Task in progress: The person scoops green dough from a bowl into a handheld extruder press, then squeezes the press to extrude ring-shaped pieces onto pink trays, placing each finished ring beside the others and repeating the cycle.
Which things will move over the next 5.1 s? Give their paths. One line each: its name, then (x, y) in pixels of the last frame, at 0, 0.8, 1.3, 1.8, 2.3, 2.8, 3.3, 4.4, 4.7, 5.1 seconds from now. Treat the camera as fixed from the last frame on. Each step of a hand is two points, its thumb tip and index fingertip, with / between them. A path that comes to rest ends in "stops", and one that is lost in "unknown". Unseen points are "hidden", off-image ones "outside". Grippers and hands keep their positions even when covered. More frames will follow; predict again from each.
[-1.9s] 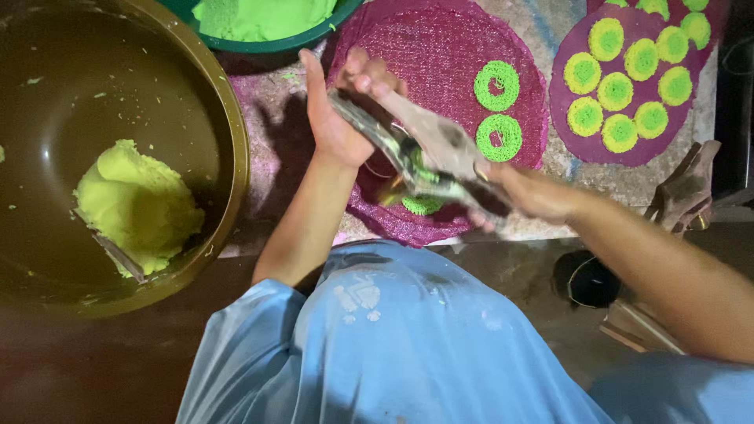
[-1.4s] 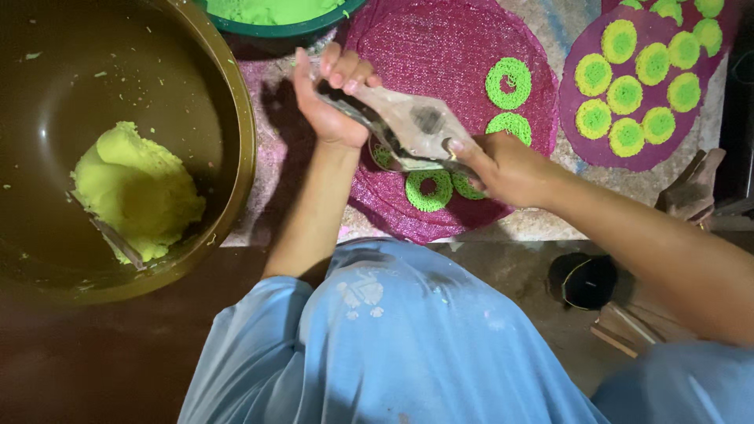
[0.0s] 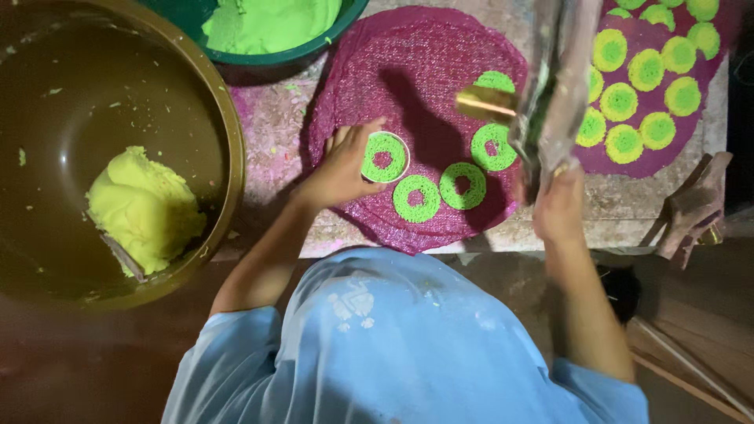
metal dough press with brass barrel and plunger: (542, 112) (430, 296) (168, 319) outside outside outside outside (68, 72) (21, 58) outside
thin white guide ring: (384, 158) (434, 140) stops
flat spatula smeared with green dough: hidden outside outside outside outside outside (275, 10) (230, 83) (203, 72) (205, 34)
left hand: (386, 189)/(383, 116) (434, 280)/(457, 268) (161, 316)/(160, 287) (72, 24)/(99, 26) outside outside outside (93, 88)/(62, 29) (84, 106)/outside outside
right hand: (575, 167)/(525, 164) (514, 314)/(540, 249) (285, 325)/(315, 280) outside outside outside outside (98, 114)/(67, 86) outside (45, 14)/outside

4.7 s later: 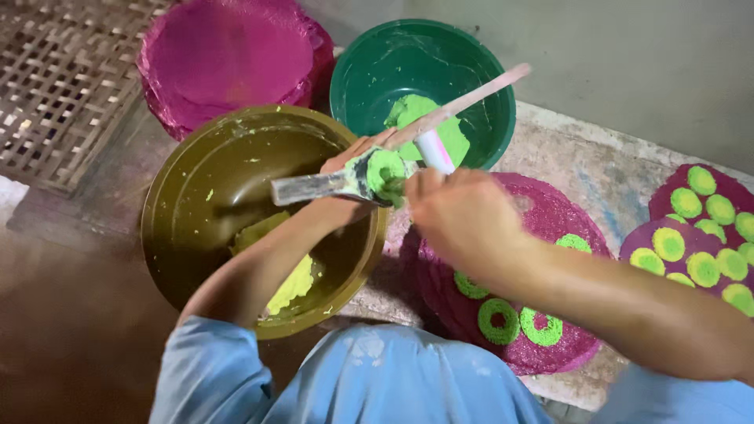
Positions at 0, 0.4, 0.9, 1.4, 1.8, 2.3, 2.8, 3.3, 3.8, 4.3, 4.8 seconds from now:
metal dough press with brass barrel and plunger: (384, 168) (366, 161) (353, 116) (382, 96) (314, 58) (464, 234) (586, 322) (692, 342) (649, 262) (640, 260) (621, 251)
flat spatula smeared with green dough: (404, 185) (415, 164) (415, 132) (420, 137) (423, 144) (424, 155) stops
left hand: (391, 198)/(394, 141) (371, 159)/(366, 103) (367, 127)/(352, 82) (393, 119)/(379, 89) (335, 79)/(327, 64) (444, 263)/(449, 241) (550, 336)/(570, 315) (650, 261)/(698, 224) (589, 198)/(602, 188) (566, 194)/(583, 195) (558, 176)/(571, 183)
right hand: (436, 200)/(433, 185) (507, 180)/(489, 163) (461, 151)/(450, 124) (438, 145)/(435, 122) (443, 154)/(434, 138) (594, 217)/(588, 137) (674, 396)/(723, 323) outside/(665, 378) (703, 289)/(667, 303) (688, 285)/(668, 308) (661, 278)/(644, 300)

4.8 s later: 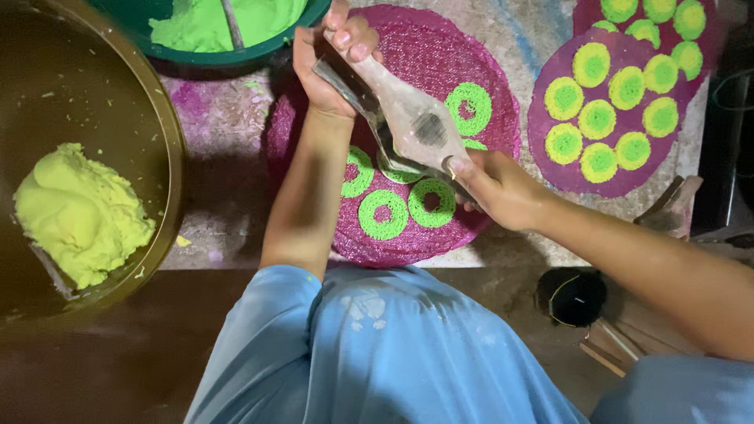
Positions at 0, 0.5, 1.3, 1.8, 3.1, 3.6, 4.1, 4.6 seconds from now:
metal dough press with brass barrel and plunger: (412, 130) (541, 156) (581, 225) (511, 206) (324, 192) (340, 208) (516, 211) (523, 214)
thin white guide ring: (402, 159) (402, 159) (402, 159) (349, 174) (300, 222) (300, 222) (326, 214) (375, 165)
round pink mesh tray: (392, 135) (392, 135) (402, 156) (391, 173) stops
left hand: (312, 23)/(329, 31) (425, 140)/(424, 88) (292, 144)/(277, 106) (309, 241)/(324, 224) (185, 95)/(222, 122) (218, 129)/(256, 135) (328, 236)/(338, 159) (380, 180)/(383, 101)
right hand: (457, 160)/(452, 187) (607, 209)/(549, 204) (608, 307)/(536, 255) (547, 291)/(477, 242) (361, 220)/(380, 209) (393, 231)/(406, 242) (562, 279)/(498, 256) (564, 274)/(504, 256)

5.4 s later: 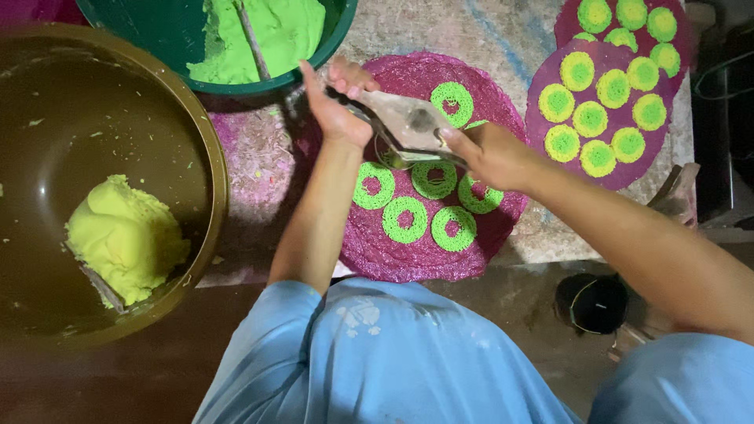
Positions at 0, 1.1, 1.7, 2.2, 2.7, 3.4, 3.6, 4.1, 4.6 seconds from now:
metal dough press with brass barrel and plunger: (409, 126) (544, 122) (594, 196) (359, 361) outside outside outside outside outside
thin white guide ring: (398, 145) (403, 146) (404, 96) stops
flat spatula smeared with green dough: (252, 41) (252, 41) (252, 41) (252, 41) (252, 41) outside outside outside (192, 8)
left hand: (298, 60)/(333, 80) (411, 178)/(408, 108) (428, 131)/(421, 34) (372, 372)/(395, 344) outside outside outside outside outside
right hand: (445, 132)/(463, 164) (588, 151)/(544, 181) (603, 252)/(556, 253) (444, 363)/(457, 291) (278, 384)/(308, 319) (187, 4)/outside outside outside outside

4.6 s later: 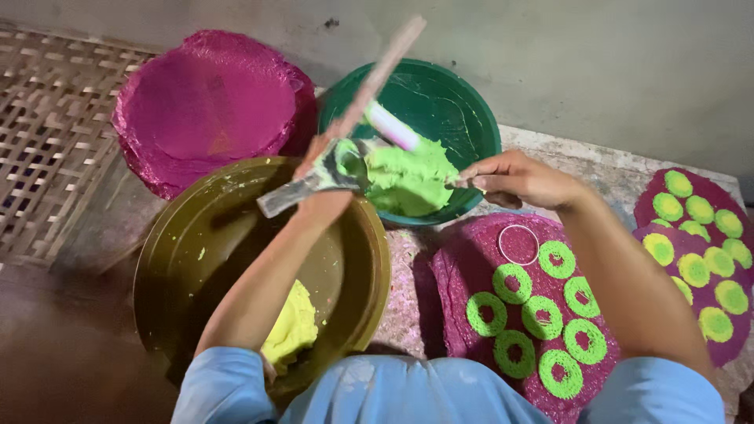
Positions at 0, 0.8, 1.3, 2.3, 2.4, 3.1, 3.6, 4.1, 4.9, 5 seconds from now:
metal dough press with brass barrel and plunger: (345, 153) (401, 230) (419, 239) (403, 246) (350, 207) (514, 324) outside (679, 387) (658, 356) (632, 349)
thin white guide ring: (518, 244) (518, 244) (518, 244) (518, 244) (518, 244) (518, 244) (518, 244) (539, 256) (507, 317) (507, 317)
round pink mesh tray: (533, 316) (533, 316) (533, 316) (533, 316) (533, 316) (533, 316) (533, 316) (533, 316) (552, 318) (559, 322)
flat spatula smeared with green dough: (430, 178) (421, 216) (428, 247) (442, 236) (437, 215) (445, 175) stops
left hand: (356, 159)/(344, 129) (417, 242)/(399, 202) (430, 247)/(386, 195) (404, 244)/(402, 202) (357, 215)/(343, 189) (495, 348)/(497, 316) outside (589, 311)/(598, 285) (506, 374)/(491, 345) (502, 362)/(469, 328)
right hand: (476, 182)/(457, 186) (487, 292)/(469, 253) (489, 315)/(478, 282) (465, 287)/(461, 276) (518, 266)/(504, 245) (707, 334)/(639, 238) outside outside outside/(637, 396) outside/(621, 393)

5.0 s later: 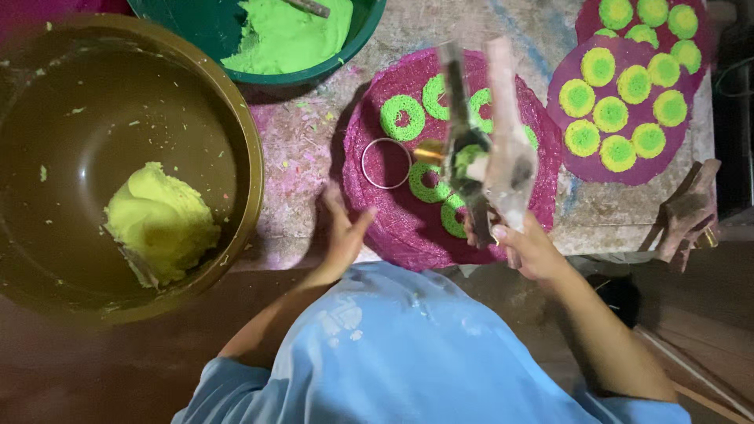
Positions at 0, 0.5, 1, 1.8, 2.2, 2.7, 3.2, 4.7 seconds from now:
metal dough press with brass barrel and plunger: (479, 161) (420, 156) (402, 130) (414, 142) (546, 129) (586, 175) (573, 178) (401, 143)
thin white guide ring: (385, 163) (385, 163) (385, 163) (385, 163) (390, 161) (416, 220) (386, 183) (386, 183)
left hand: (371, 205)/(337, 180) (300, 64)/(345, 59) (303, 69)/(321, 74) (328, 80)/(349, 80) (399, 191)/(387, 120) (419, 249)/(417, 180) (372, 203)/(355, 178) (290, 97)/(318, 118)
right hand: (495, 227)/(474, 208) (480, 157)/(457, 198) (444, 144)/(462, 189) (459, 154)/(468, 179) (599, 169)/(540, 169) (626, 226)/(562, 195) (612, 234)/(550, 204) (436, 155)/(456, 165)

